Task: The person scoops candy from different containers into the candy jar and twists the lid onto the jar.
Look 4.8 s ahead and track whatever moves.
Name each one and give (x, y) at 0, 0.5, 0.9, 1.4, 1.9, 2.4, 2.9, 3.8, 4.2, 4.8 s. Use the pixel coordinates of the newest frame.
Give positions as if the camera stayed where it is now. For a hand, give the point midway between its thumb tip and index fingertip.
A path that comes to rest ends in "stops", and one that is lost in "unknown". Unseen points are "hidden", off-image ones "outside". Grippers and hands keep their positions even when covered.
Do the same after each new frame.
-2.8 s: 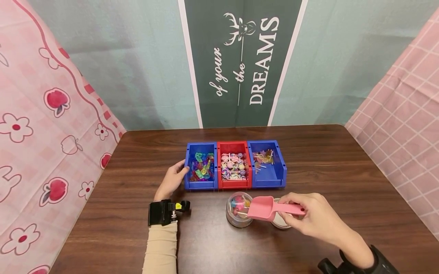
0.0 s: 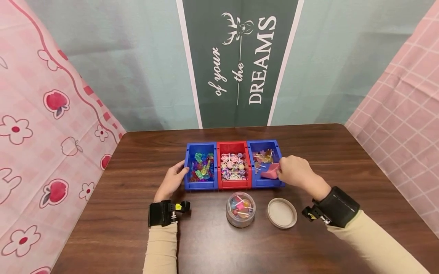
pink plastic scoop: (272, 172) (271, 164) (268, 163) (272, 169) (265, 170) (262, 173) (261, 171) (262, 165) (263, 165) (264, 162)
right hand: (290, 172) (288, 167) (282, 165) (288, 167) (278, 162) (273, 170) (277, 173) (273, 179) (272, 178) (274, 173)

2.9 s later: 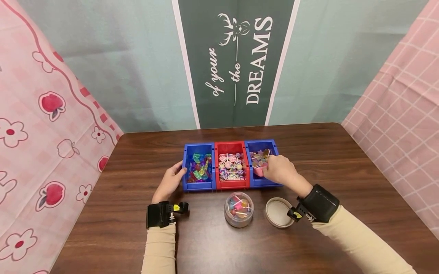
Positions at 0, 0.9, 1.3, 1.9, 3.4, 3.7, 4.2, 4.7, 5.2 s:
pink plastic scoop: (259, 170) (260, 165) (261, 164) (262, 161) (265, 162) (266, 163) (268, 162) (272, 163) (277, 166)
scoopful of small lollipop candies: hidden hidden (258, 160) (259, 158) (259, 158) (260, 158) (260, 157) (263, 159) (267, 162)
left hand: (188, 165) (188, 165) (188, 165) (188, 165) (188, 164) (188, 164) (188, 164) (196, 157) (237, 191)
right hand: (275, 172) (271, 178) (270, 177) (272, 172) (278, 173) (280, 173) (283, 172) (289, 173) (296, 175)

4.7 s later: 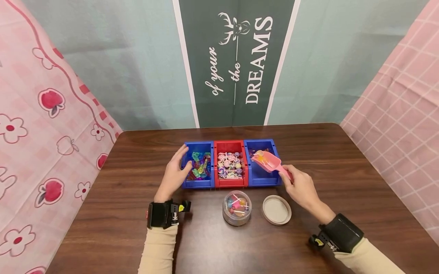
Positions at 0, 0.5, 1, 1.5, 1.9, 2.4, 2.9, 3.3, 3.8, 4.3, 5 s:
pink plastic scoop: (271, 163) (275, 165) (272, 178) (269, 193) (268, 195) (268, 195) (266, 193) (265, 192) (256, 192) (244, 194) (253, 189)
scoopful of small lollipop candies: (262, 158) (266, 162) (261, 175) (258, 192) (256, 196) (256, 196) (253, 196) (238, 199) hidden hidden hidden
left hand: (195, 156) (236, 190) (238, 207) (241, 204) (241, 200) stops
right hand: (287, 173) (294, 175) (293, 185) (288, 198) (287, 202) (286, 201) (281, 198) (280, 196) (273, 197) (258, 198) (267, 193)

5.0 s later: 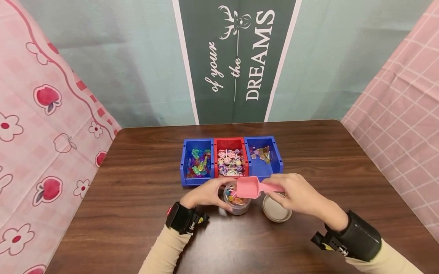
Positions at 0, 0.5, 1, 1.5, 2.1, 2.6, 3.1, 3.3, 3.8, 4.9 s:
pink plastic scoop: (254, 187) (259, 184) (272, 172) (271, 167) (268, 169) (264, 168) (264, 167) (264, 169) (264, 165) (264, 159)
left hand: (240, 197) (227, 185) (190, 152) (183, 154) (186, 158) stops
right hand: (269, 191) (276, 188) (288, 176) (287, 172) (285, 173) (280, 173) (279, 174) (279, 175) (277, 171) (276, 172)

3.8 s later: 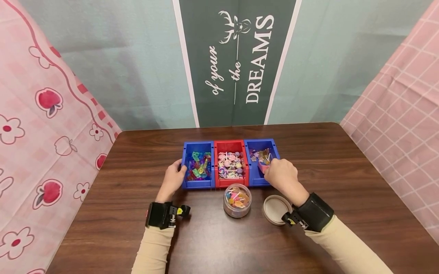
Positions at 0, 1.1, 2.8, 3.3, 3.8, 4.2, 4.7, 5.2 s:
pink plastic scoop: (264, 167) (264, 161) (264, 156) (265, 155) (270, 155) (271, 158) (270, 163) (271, 180)
scoopful of small lollipop candies: hidden (262, 156) (259, 151) (259, 150) (266, 151) (268, 157) (267, 162) (266, 179)
right hand: (277, 173) (276, 175) (275, 168) (276, 168) (284, 169) (285, 171) (288, 174) (290, 188)

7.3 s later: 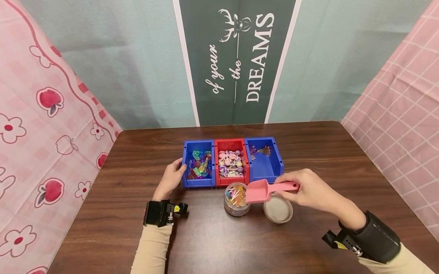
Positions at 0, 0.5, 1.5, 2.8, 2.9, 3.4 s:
pink plastic scoop: (265, 190) (267, 193) (270, 168) (260, 160) (261, 159) (262, 163)
right hand: (283, 195) (287, 199) (286, 176) (272, 170) stops

